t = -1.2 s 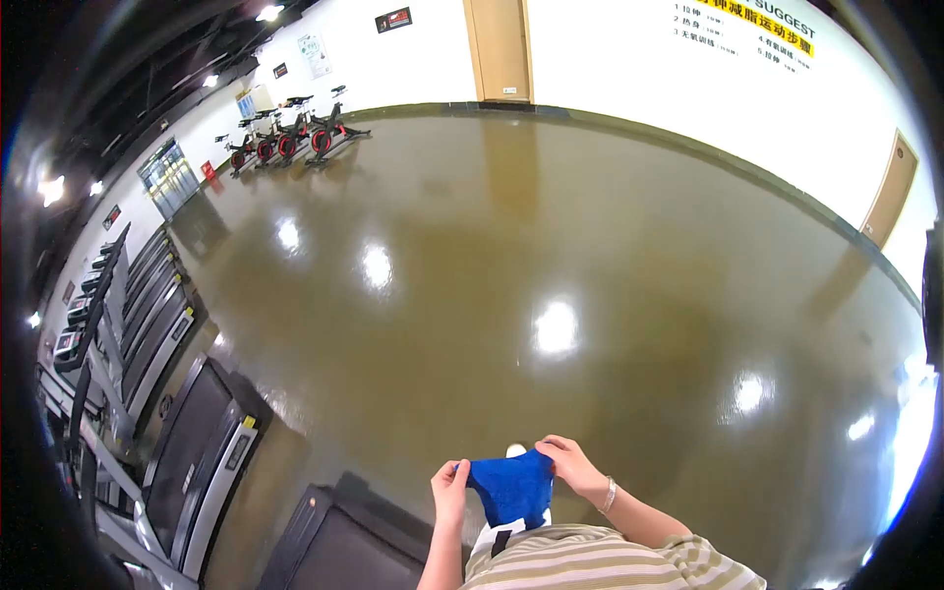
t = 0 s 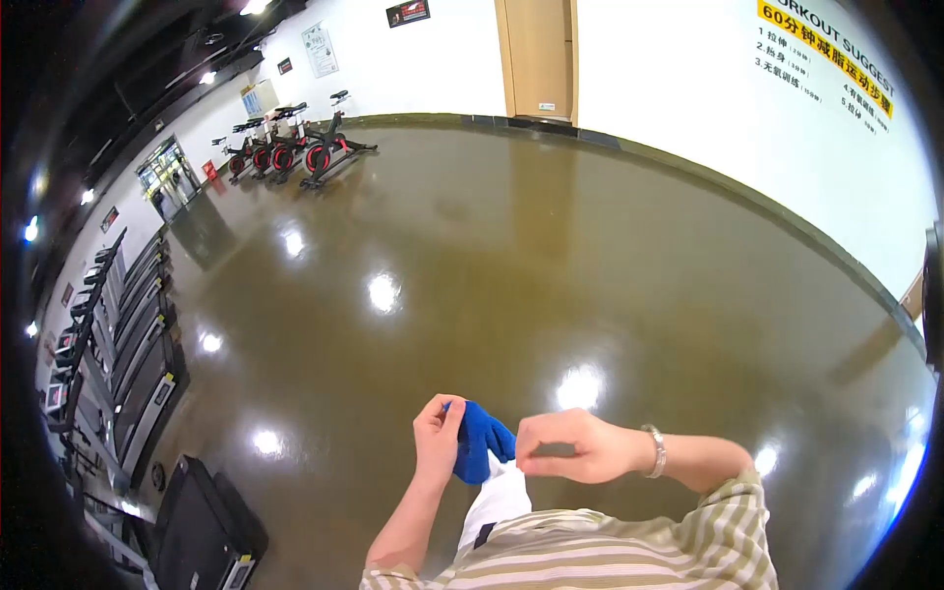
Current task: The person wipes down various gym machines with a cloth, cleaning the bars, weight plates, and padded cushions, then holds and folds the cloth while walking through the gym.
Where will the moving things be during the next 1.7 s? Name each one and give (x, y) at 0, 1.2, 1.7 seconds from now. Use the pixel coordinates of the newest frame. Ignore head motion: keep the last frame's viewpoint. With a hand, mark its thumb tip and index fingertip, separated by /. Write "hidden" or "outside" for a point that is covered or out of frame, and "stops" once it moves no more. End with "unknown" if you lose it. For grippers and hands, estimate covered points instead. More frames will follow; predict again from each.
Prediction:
blue cloth: (478, 440) (470, 141) (475, 106)
left hand: (459, 401)/(466, 407) (451, 140)/(453, 143) (462, 104)/(464, 106)
right hand: (529, 467)/(522, 459) (483, 138)/(488, 138) (487, 103)/(490, 102)

